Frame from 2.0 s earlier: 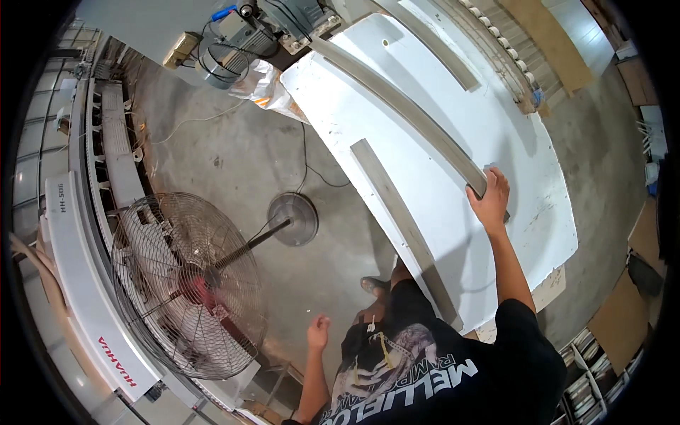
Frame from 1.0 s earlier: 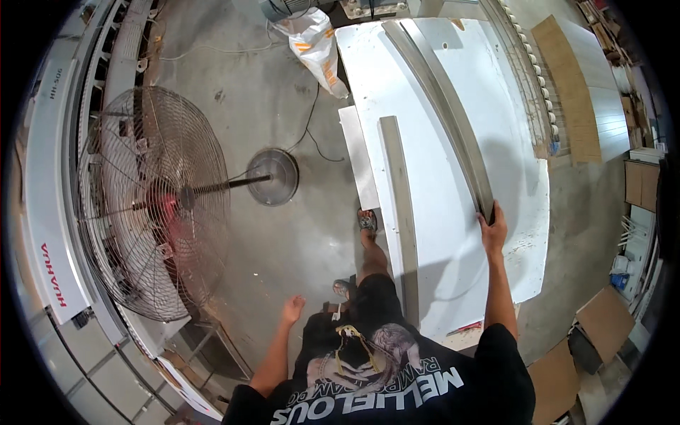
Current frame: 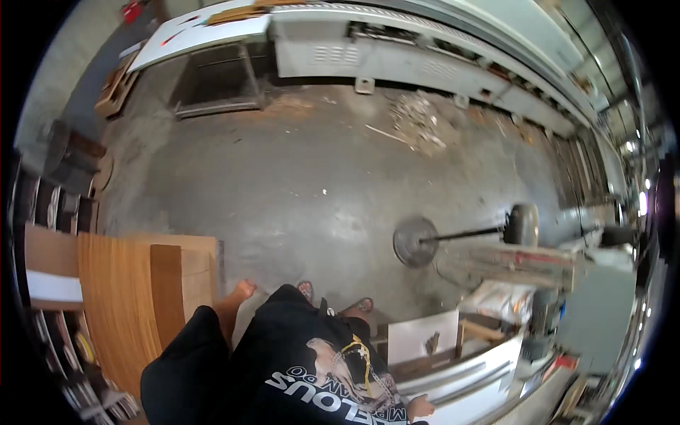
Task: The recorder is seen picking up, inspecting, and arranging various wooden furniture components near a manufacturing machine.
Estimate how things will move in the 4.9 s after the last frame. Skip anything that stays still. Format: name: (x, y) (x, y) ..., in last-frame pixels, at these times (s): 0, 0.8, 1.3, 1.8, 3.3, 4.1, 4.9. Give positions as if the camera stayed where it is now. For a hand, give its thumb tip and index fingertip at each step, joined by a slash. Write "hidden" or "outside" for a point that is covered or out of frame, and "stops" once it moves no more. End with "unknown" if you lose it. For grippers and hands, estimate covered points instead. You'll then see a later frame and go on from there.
stack of wood-grain panels: hidden (233, 12) (233, 12) (233, 12) (233, 21) (222, 31) (220, 30)
left hand: (257, 286)/(258, 287) (212, 201)/(214, 205) (201, 204)/(202, 212) (184, 56)/(186, 58) (217, 29)/(211, 34) (202, 42)/(205, 41) (202, 39)/(202, 33)
right hand: (426, 393)/(432, 404) (337, 191)/(345, 193) (261, 81)/(265, 78) (254, 30)/(260, 18) (248, 23)/(265, 15) (239, 32)/(260, 22) (238, 32)/(250, 24)

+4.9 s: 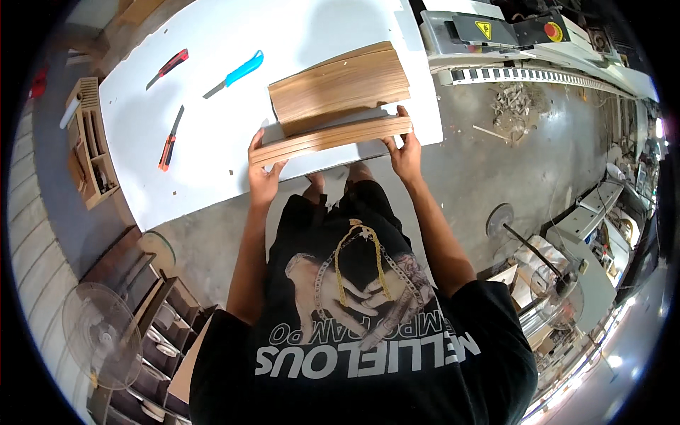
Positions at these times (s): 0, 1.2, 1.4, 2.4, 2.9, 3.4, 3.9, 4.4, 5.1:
stack of wood-grain panels: (331, 139) (208, 174) stops
wood-grain panel: (340, 88) (329, 91) (336, 88) (337, 109) (327, 115) (301, 128) (298, 131) (326, 99) (199, 103)
left hand: (284, 157)/(262, 134) (240, 131)/(232, 126) (292, 116)/(277, 118) (286, 137)/(284, 127) (268, 149)/(266, 135) (233, 163)/(244, 151) (228, 168)/(242, 157) (237, 165)/(248, 154) (206, 155)/(222, 147)
right hand: (381, 136)/(399, 110) (350, 110)/(365, 83) (350, 99)/(366, 70) (396, 109)/(400, 118) (374, 112)/(368, 104) (380, 108)/(378, 98) (382, 112)/(381, 101) (374, 113)/(376, 93) (302, 151)/(294, 129)

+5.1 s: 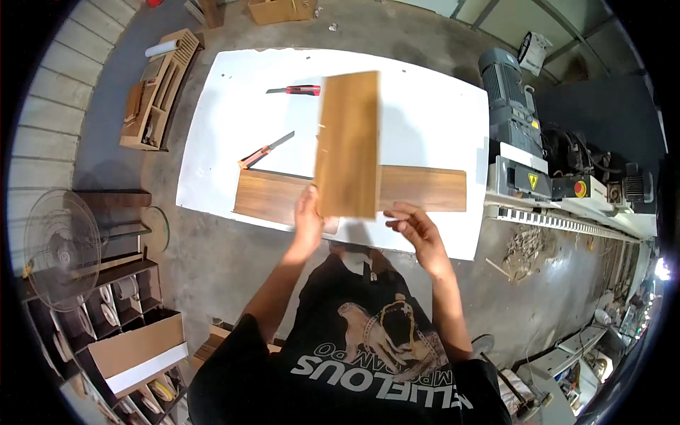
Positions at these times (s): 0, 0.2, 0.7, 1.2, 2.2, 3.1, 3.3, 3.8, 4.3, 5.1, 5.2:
wood-grain panel: (348, 145) (274, 105) (247, 75) (240, 71) stops
wood-grain panel: (420, 188) (420, 188) (420, 188) (420, 188) (429, 218) (416, 233) (417, 210) (411, 219) stops
blue utility knife: (353, 137) (353, 137) (353, 137) (353, 137) (365, 148) (347, 240) (360, 243) (363, 247) stops
left hand: (309, 184)/(322, 186) (269, 135)/(279, 136) (259, 84)/(264, 85) (352, 166)/(346, 163) (370, 150)/(354, 141) (356, 246)/(350, 235) (364, 242)/(355, 231) (364, 251)/(355, 249) (361, 254)/(353, 253) (360, 253)/(351, 249) (360, 252)/(352, 248)
right hand: (400, 224)/(398, 206) (396, 235)/(394, 220) (431, 268)/(430, 261) (446, 235)/(458, 227) (415, 257)/(411, 209) (426, 246)/(415, 219) (428, 213)/(429, 202) (401, 226)/(406, 191) (392, 240)/(398, 200) (395, 243)/(400, 201) (396, 246)/(398, 204)

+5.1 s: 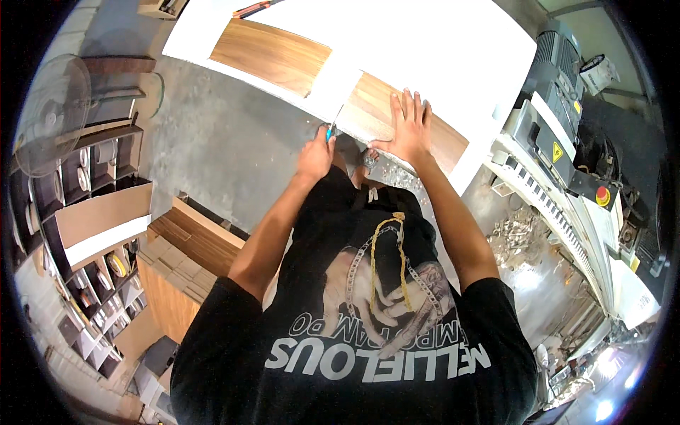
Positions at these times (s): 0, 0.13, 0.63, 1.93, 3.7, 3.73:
stack of wood-grain panels: (270, 57) (270, 57) (270, 57) (270, 63) (424, 56) (423, 57)
wood-grain panel: (402, 122) (402, 125) (422, 106) (280, 59) (424, 52) (423, 53)
blue utility knife: (331, 130) (331, 130) (317, 131) (212, 61) (355, 23) (354, 24)
left hand: (332, 140)/(325, 133) (332, 138)/(326, 132) (328, 133)/(325, 128) (221, 60)/(222, 61) (362, 34)/(353, 28) (363, 33)/(353, 27)
right hand: (375, 141)/(396, 95) (375, 145)/(393, 97) (409, 106)/(409, 97) (320, 68)/(356, 50) (458, 93)/(470, 91) (458, 94)/(469, 92)

